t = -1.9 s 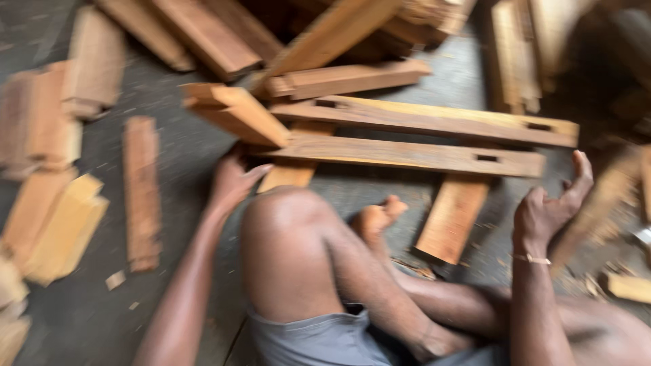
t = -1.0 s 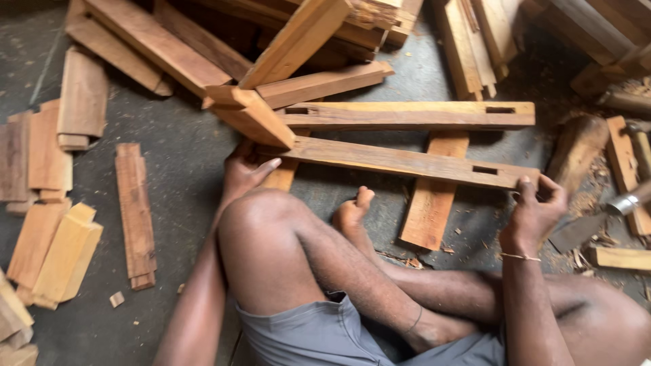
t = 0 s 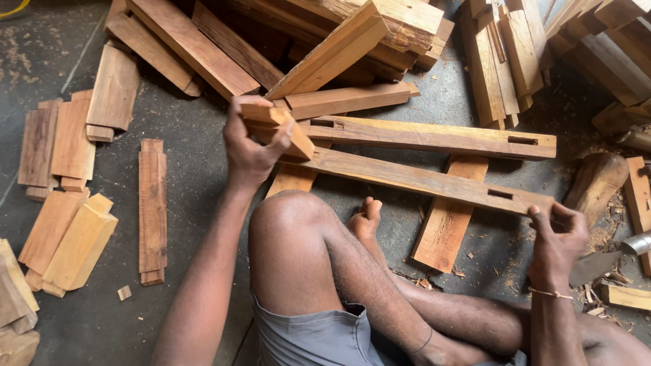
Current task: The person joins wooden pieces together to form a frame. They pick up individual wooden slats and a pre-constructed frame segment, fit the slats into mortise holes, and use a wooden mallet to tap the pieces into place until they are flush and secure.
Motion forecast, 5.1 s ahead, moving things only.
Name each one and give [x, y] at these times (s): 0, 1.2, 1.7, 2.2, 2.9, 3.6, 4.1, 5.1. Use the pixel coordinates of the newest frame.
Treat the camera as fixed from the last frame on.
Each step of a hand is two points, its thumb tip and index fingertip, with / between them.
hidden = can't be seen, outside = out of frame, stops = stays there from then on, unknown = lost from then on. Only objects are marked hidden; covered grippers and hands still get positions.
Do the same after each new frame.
brown wooden rail with mortises: [415, 180] [395, 173] stops
two-tone wooden rail with mortises: [425, 137] [425, 137] [425, 137] [425, 137] [425, 137] [425, 137] [425, 137] [409, 133]
wide orange tenoned slat: [278, 128] [263, 120] [262, 127] stops
narrow brown tenoned slat: [348, 100] [462, 56] [619, 163] [636, 226] [646, 196] [563, 153] [563, 149] [551, 154]
left hand: [289, 126]/[265, 108] [274, 115]/[245, 96] [296, 86]/[244, 51] [488, 258]/[498, 232] [466, 173]/[458, 156] [453, 149]/[452, 144] [448, 132]/[445, 120] [338, 148]/[343, 116]
right hand: [533, 208]/[551, 206] [456, 70]/[459, 50] [644, 188]/[607, 160] outside/[624, 214] [593, 192]/outside [504, 161]/[594, 167] [495, 167]/[556, 165] [548, 125]/[546, 128]

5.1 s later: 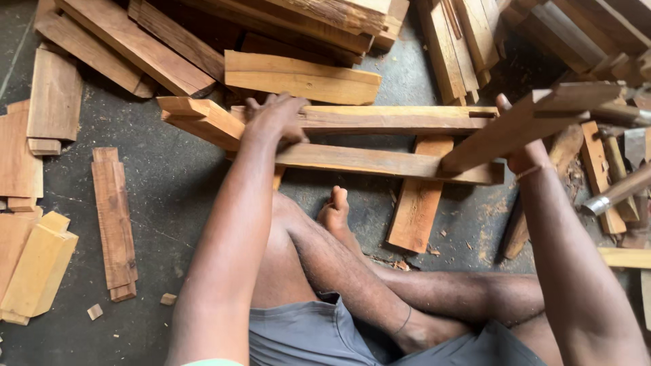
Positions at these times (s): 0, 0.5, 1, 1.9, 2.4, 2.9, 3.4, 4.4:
two-tone wooden rail with mortises: [371, 120] [432, 81] [385, 3] [419, 61] [410, 54] [372, 21] [397, 32] [375, 37]
left hand: [302, 141]/[305, 107] [287, 70]/[296, 57] unknown
right hand: [506, 100]/[505, 103] [618, 94]/[619, 87] outside [567, 90]/[564, 54] [463, 112]/[457, 92] [413, 130]/[400, 117] [366, 150]/[349, 143] [349, 168]/[332, 162]

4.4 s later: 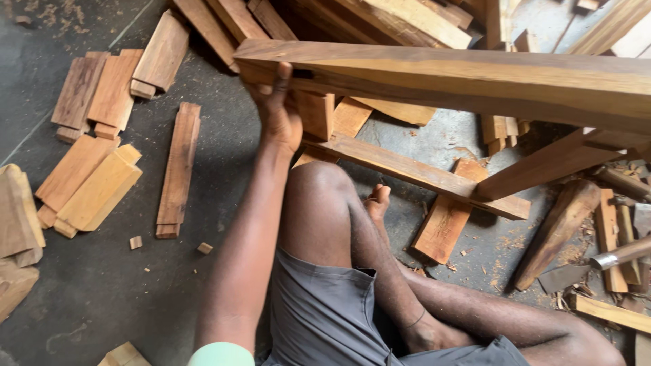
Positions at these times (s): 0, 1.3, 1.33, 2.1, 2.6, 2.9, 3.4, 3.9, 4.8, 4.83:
two-tone wooden rail with mortises: [442, 81] [453, 95] [456, 92] [472, 99] [498, 108] [481, 108] [501, 121] [463, 109] [474, 120] [474, 119]
narrow brown tenoned slat: [544, 164] [544, 164] [544, 164] [562, 185] [561, 187] [554, 195] [546, 175] stops
left hand: [288, 82]/[244, 59] [341, 101]/[281, 62] [357, 104]/[316, 61] [526, 131]/[616, 85] [520, 132]/[624, 87] [510, 154]/[604, 102] [583, 138]/[603, 61] [359, 19]/[320, 50] [330, 31]/[295, 56] [330, 31]/[297, 57]
right hand: [380, 189]/[365, 182] [497, 142]/[505, 119] [512, 140]/[521, 115] [572, 155]/[599, 135] [563, 167]/[580, 148] [566, 170]/[578, 153] outside [603, 119]/[595, 128] [509, 186]/[507, 176] [483, 189]/[482, 181]

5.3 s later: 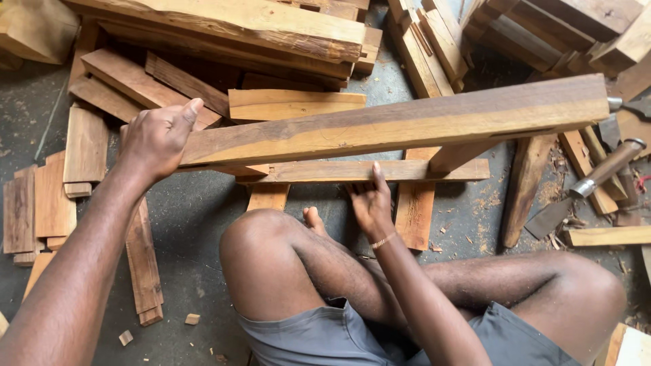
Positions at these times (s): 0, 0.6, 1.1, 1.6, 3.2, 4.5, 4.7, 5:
two-tone wooden rail with mortises: [387, 126] [386, 137] [385, 129] [392, 129] hidden [98, 269] [94, 276] [77, 266]
wide orange tenoned slat: [246, 170] [246, 170] [246, 170] [246, 170] [232, 214] [353, 143] [263, 131] [246, 135]
left hand: [194, 106]/[177, 144] [200, 127]/[180, 150] [227, 173]/[211, 135] [247, 189]/[237, 115] unknown
right hand: [375, 169]/[367, 167] [352, 170]/[343, 172] [348, 172]/[338, 174] [433, 180]/[469, 176] [239, 293]/[238, 200] [346, 173]/[372, 110] [273, 146]/[292, 84] [252, 147]/[257, 101]

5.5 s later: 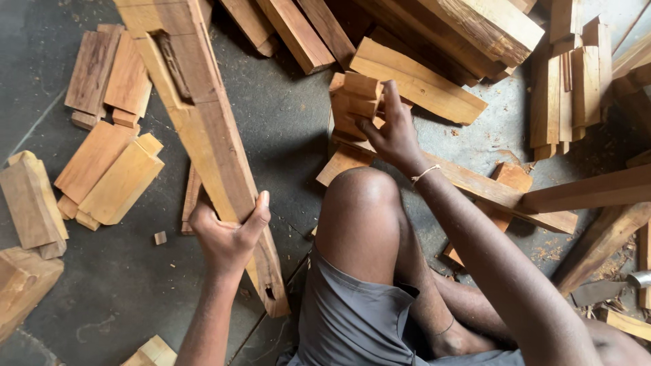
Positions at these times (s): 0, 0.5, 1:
two-tone wooden rail with mortises: [216, 153] [225, 168] [322, 209]
wide orange tenoned slat: [356, 105] [377, 108] [377, 108]
left hand: [264, 199]/[248, 198] [265, 213]/[251, 206] [371, 262]/[328, 150]
right hand: [358, 119]/[375, 89] [375, 145]/[398, 107] outside/[449, 278]

